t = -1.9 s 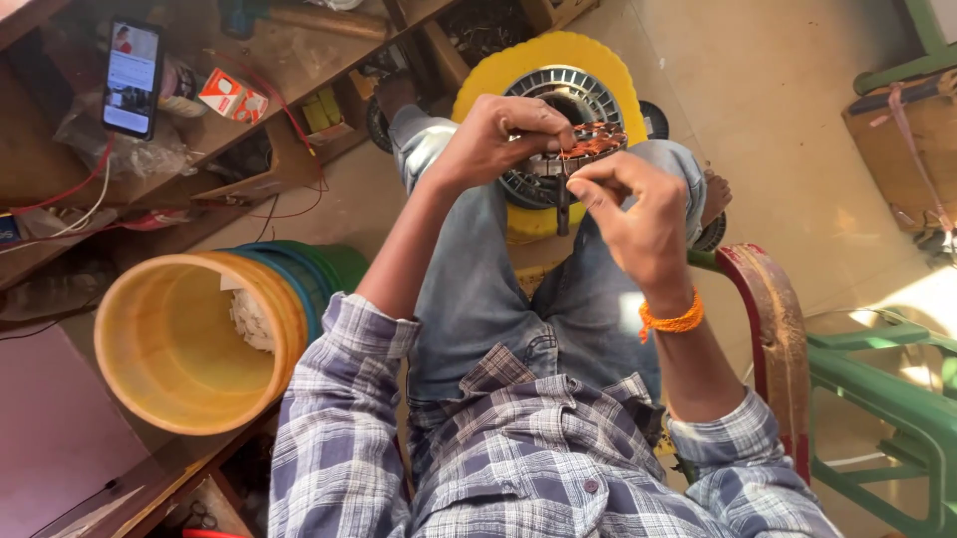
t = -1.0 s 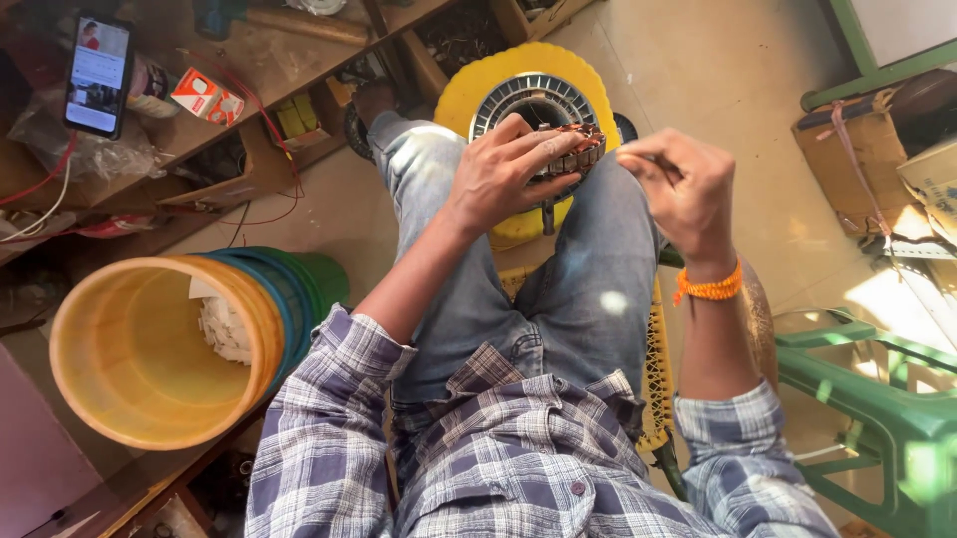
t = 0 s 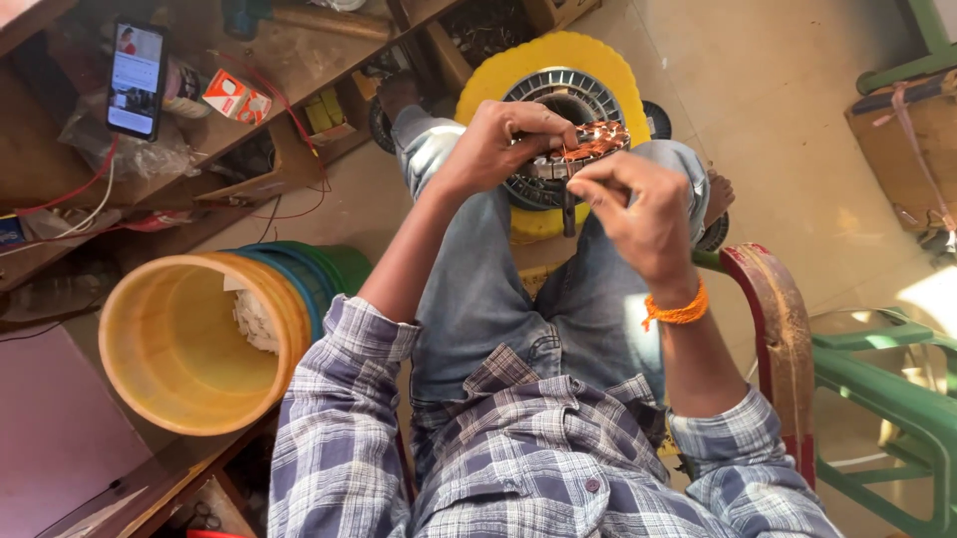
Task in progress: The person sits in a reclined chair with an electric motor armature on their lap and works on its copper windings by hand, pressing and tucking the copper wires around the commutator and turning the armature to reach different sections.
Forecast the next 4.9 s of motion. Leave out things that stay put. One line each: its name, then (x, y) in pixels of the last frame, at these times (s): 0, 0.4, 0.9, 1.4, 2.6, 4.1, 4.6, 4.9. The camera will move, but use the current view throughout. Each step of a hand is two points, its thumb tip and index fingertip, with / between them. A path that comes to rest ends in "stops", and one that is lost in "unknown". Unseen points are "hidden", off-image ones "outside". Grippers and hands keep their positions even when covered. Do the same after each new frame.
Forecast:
motor armature with copper windings: (577, 151) (575, 152) (571, 161) (566, 166) (576, 166) (572, 169) (581, 157) (575, 169)
left hand: (559, 145)/(567, 137) (576, 182)/(581, 138) (589, 188)/(590, 141) (592, 194)/(589, 143) (565, 162)/(572, 150) (590, 200)/(586, 149) (596, 160)/(584, 137) (582, 152)/(587, 148)
right hand: (574, 181)/(587, 179) (585, 217)/(585, 219) (632, 152)/(639, 150) (610, 147)/(613, 144) (568, 210)/(574, 210) (591, 121)/(592, 120) (591, 117)/(592, 113) (596, 148)/(603, 146)

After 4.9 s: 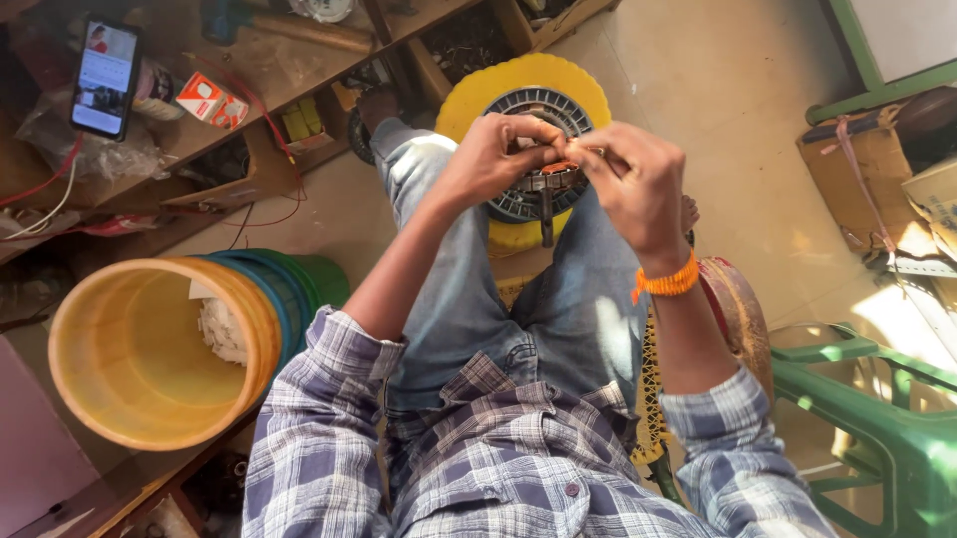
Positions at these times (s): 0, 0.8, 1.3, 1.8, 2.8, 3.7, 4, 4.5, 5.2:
left hand: (558, 151)/(564, 148) (537, 158)/(554, 146) (546, 174)/(554, 143) (564, 194)/(564, 145) (581, 141)/(580, 137) (571, 202)/(575, 146) (567, 195)/(567, 147) (574, 183)/(549, 118) (534, 161)/(543, 151)
right hand: (572, 147)/(578, 145) (578, 186)/(579, 184) (558, 214)/(554, 209) (607, 174)/(615, 174) (586, 112)/(591, 109) (600, 213)/(599, 213) (616, 170)/(622, 168) (575, 126)/(571, 124) (547, 191)/(554, 187)

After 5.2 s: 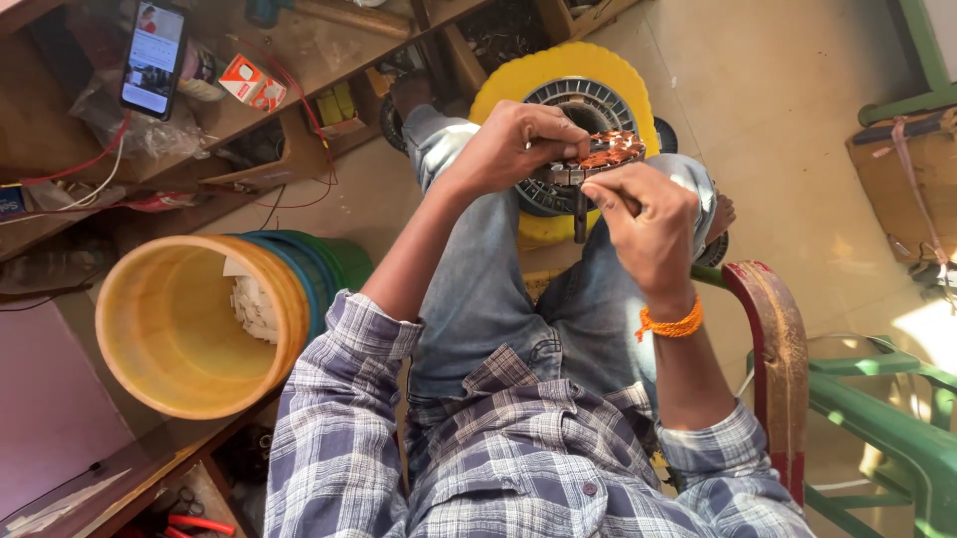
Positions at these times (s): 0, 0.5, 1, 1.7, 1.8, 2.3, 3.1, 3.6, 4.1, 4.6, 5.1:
left hand: (575, 155)/(584, 145) (611, 193)/(611, 146) (607, 192)/(601, 142) (616, 148)/(608, 122) (619, 139)/(620, 131) (586, 150)/(599, 139) (609, 191)/(602, 144) (620, 147)/(605, 130) (584, 157)/(595, 146) (615, 193)/(624, 141) (614, 193)/(616, 141)
right hand: (587, 186)/(595, 182) (632, 224)/(627, 224) (645, 132)/(648, 128) (615, 114)/(620, 112) (615, 116)/(623, 114) (581, 211)/(585, 211) (629, 144)/(634, 141) (616, 117)/(625, 117) (589, 196)/(595, 197) (655, 195)/(657, 196) (627, 137)/(631, 129)

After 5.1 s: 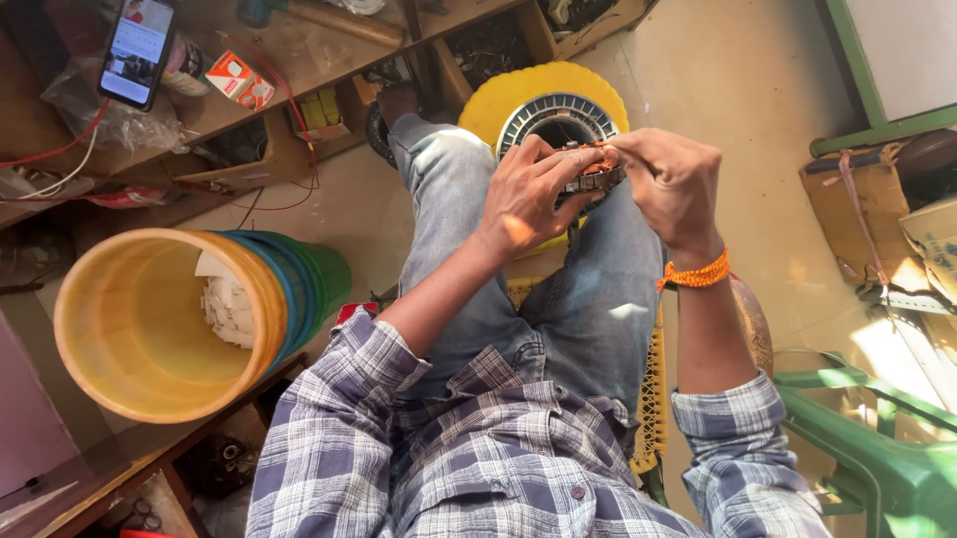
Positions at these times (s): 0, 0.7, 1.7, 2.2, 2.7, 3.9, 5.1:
left hand: (598, 199)/(602, 149) (585, 162)/(588, 156) (594, 198)/(602, 152) (597, 201)/(603, 153) (608, 178)/(599, 155) (579, 178)/(585, 158) (614, 167)/(602, 147)
right hand: (612, 145)/(616, 138) (601, 159)/(609, 158) (638, 159)/(643, 161) (602, 135)/(612, 137) (595, 121)/(608, 123) (599, 207)/(590, 209) (607, 129)/(614, 126)

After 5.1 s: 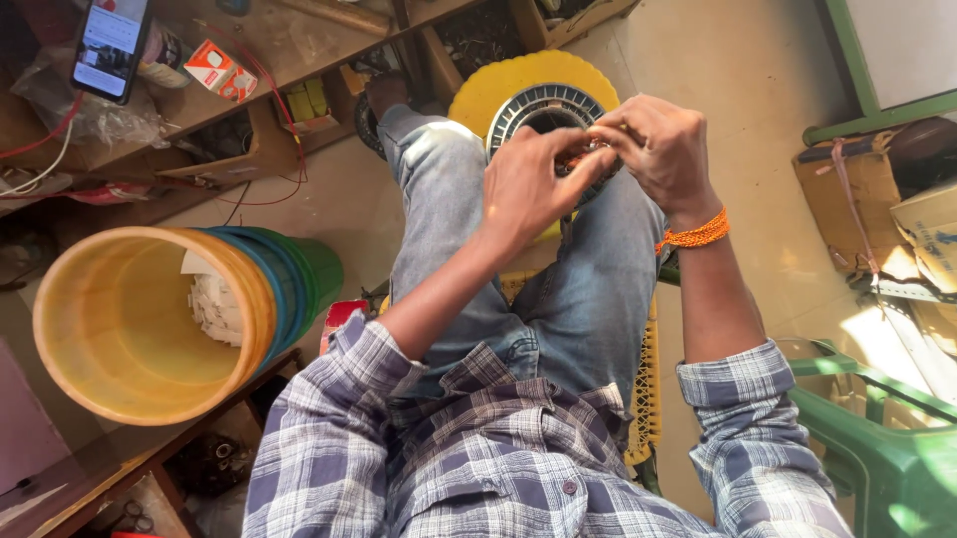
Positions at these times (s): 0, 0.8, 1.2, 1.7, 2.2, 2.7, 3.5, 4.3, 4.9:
left hand: (604, 163)/(591, 142) (603, 157)/(610, 137) (590, 191)/(585, 146) (593, 185)/(583, 144) (593, 135)/(560, 86) (561, 156)/(577, 87) (596, 186)/(595, 136) stops
right hand: (596, 123)/(603, 121) (624, 135)/(636, 138) (616, 138)/(630, 137) (585, 119)/(599, 118) (583, 108)/(597, 106) (565, 192)/(576, 195) (618, 179)/(623, 174) (619, 155)/(624, 148) (625, 179)/(633, 172)

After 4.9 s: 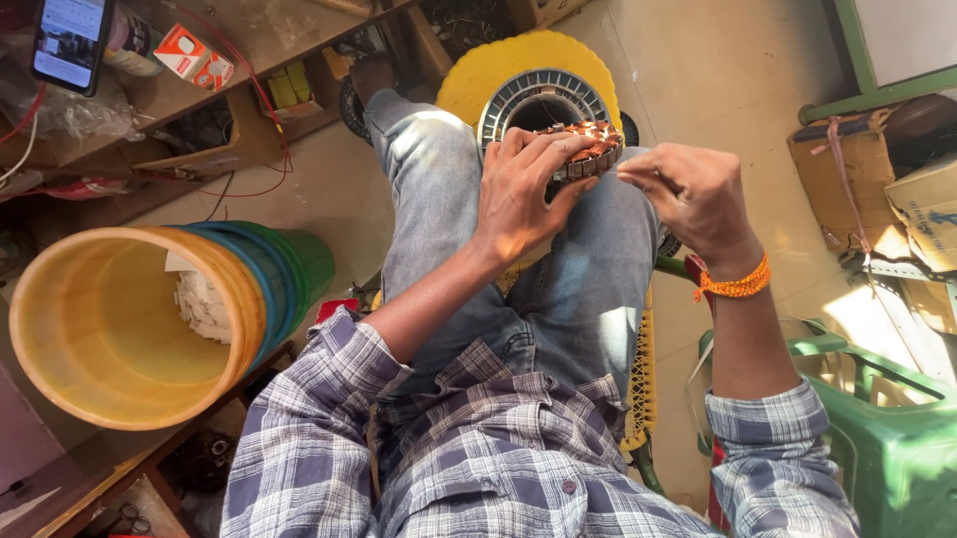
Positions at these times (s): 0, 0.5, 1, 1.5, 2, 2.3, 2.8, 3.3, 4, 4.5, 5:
left hand: (591, 185)/(590, 136) (592, 182)/(589, 133) (592, 134)/(569, 37) (554, 148)/(555, 75) (561, 183)/(568, 122) (583, 190)/(587, 128) (585, 181)/(586, 141) (588, 157)/(561, 67) (583, 157)/(592, 48) (562, 155)/(592, 57) (556, 157)/(600, 88)
right hand: (621, 175)/(629, 168) (595, 129)/(599, 124) (591, 113)/(603, 107) (565, 181)/(576, 179) (570, 189)/(578, 197) (608, 175)/(615, 178) (608, 149)/(617, 145) (589, 136)/(601, 131) (587, 129)/(598, 128) (563, 189)/(573, 190) (560, 193)/(564, 197)

